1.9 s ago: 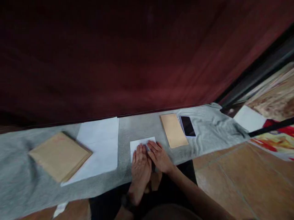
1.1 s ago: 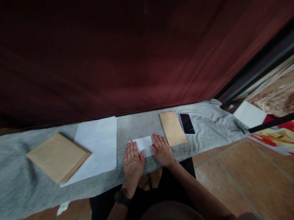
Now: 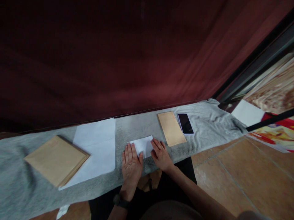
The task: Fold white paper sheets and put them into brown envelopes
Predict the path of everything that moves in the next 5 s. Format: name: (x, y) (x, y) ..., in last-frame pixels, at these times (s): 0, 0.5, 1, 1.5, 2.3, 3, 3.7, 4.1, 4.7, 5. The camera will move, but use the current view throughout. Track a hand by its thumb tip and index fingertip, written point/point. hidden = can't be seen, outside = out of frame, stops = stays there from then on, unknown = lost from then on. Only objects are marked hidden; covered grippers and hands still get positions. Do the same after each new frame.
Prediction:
left hand: (141, 153)/(132, 144) (140, 155)/(132, 144) (137, 156)/(123, 147) (131, 157)/(130, 156) (133, 152)/(130, 146) (133, 151)/(132, 148) (130, 152)/(121, 145) (128, 145)/(115, 136) (148, 149)/(149, 141) (146, 146)/(147, 137)
right hand: (153, 152)/(150, 142) (155, 150)/(151, 145) (152, 156)/(150, 155) (155, 147)/(152, 148) (143, 157)/(140, 148) (145, 177)/(143, 154) (157, 148)/(154, 146) (155, 154)/(155, 155) (150, 165)/(150, 168) (151, 165)/(150, 170)

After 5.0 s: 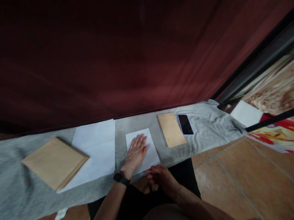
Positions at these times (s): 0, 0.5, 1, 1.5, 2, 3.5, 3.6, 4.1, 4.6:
left hand: (147, 147)/(147, 138) (129, 155)/(134, 145) (126, 175)/(138, 158) (125, 172)/(141, 156) (137, 172)/(142, 160) (144, 156)/(139, 144) (142, 157)/(136, 145) (139, 162)/(133, 148) (141, 169)/(139, 153)
right hand: (151, 167)/(150, 172) (152, 167)/(151, 171) (153, 165)/(152, 167) (151, 170)/(146, 174) (140, 160)/(138, 151) (146, 159)/(144, 149) (147, 159)/(144, 149) (152, 159)/(151, 146) (152, 159)/(151, 147)

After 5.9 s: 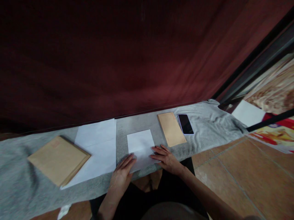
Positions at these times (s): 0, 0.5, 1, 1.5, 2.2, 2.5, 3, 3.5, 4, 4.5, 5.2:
folded white paper sheet: (142, 150) (141, 149) (140, 145) (140, 144) (140, 142) stops
left hand: (128, 169)/(137, 159) (127, 165)/(135, 158) (130, 156)/(131, 160) (130, 153)/(131, 156) (130, 146)/(127, 143) (130, 145)/(129, 142) (131, 146)/(130, 142) (138, 145)/(139, 137) (141, 145)/(137, 136) (137, 147)/(137, 137) (138, 146)/(136, 137)
right hand: (157, 163)/(150, 157) (158, 156)/(150, 153) (153, 148)/(152, 150) (152, 146)/(152, 147) (152, 143)/(152, 136) (152, 142)/(151, 136) (148, 143)/(146, 134) (142, 146)/(142, 137) (147, 143)/(147, 134) (137, 145)/(136, 137) (142, 142)/(142, 134)

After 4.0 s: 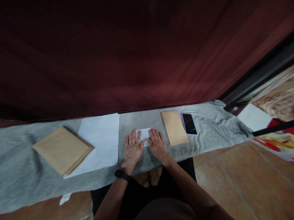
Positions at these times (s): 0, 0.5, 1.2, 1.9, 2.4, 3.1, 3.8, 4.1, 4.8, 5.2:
left hand: (143, 142)/(140, 132) (139, 143)/(139, 133) (140, 142)/(139, 133) (140, 142)/(137, 132) (141, 142)/(138, 132) (141, 142)/(139, 132) (138, 144)/(132, 134) (136, 145)/(131, 136) (134, 142)/(128, 135) (133, 143)/(127, 136)
right hand: (149, 140)/(150, 131) (139, 141)/(139, 133) (145, 138)/(145, 130) (149, 138)/(151, 129) (150, 138)/(151, 129) (143, 141)/(143, 133) (151, 141)/(153, 131) stops

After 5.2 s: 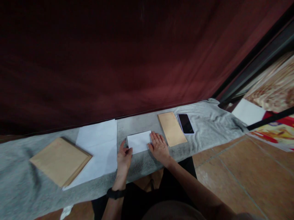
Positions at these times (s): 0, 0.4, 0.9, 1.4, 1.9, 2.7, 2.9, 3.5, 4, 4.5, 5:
right hand: (150, 144)/(151, 134) (150, 146)/(149, 136) (148, 149)/(141, 146) (152, 139)/(147, 132) (142, 150)/(141, 140) (146, 147)/(148, 137) (147, 147)/(147, 137) (147, 147)/(150, 137) (140, 151)/(140, 142) (145, 149)/(147, 138) (148, 148)/(150, 137)

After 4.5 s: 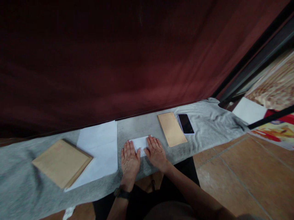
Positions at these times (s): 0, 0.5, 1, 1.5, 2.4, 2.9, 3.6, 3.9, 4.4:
left hand: (139, 151)/(131, 142) (136, 154)/(129, 145) (141, 152)/(134, 143) (137, 155)/(130, 146) (138, 156)/(129, 147) (132, 157)/(126, 149) (127, 151)/(128, 147) (126, 149)/(127, 145) (130, 149)/(128, 140)
right hand: (145, 150)/(147, 139) (148, 149)/(150, 138) (148, 149)/(150, 138) (148, 149)/(150, 138) (143, 141)/(141, 137) (142, 140)/(140, 140) (147, 153)/(142, 153) (147, 158)/(143, 158) (146, 156)/(142, 151)

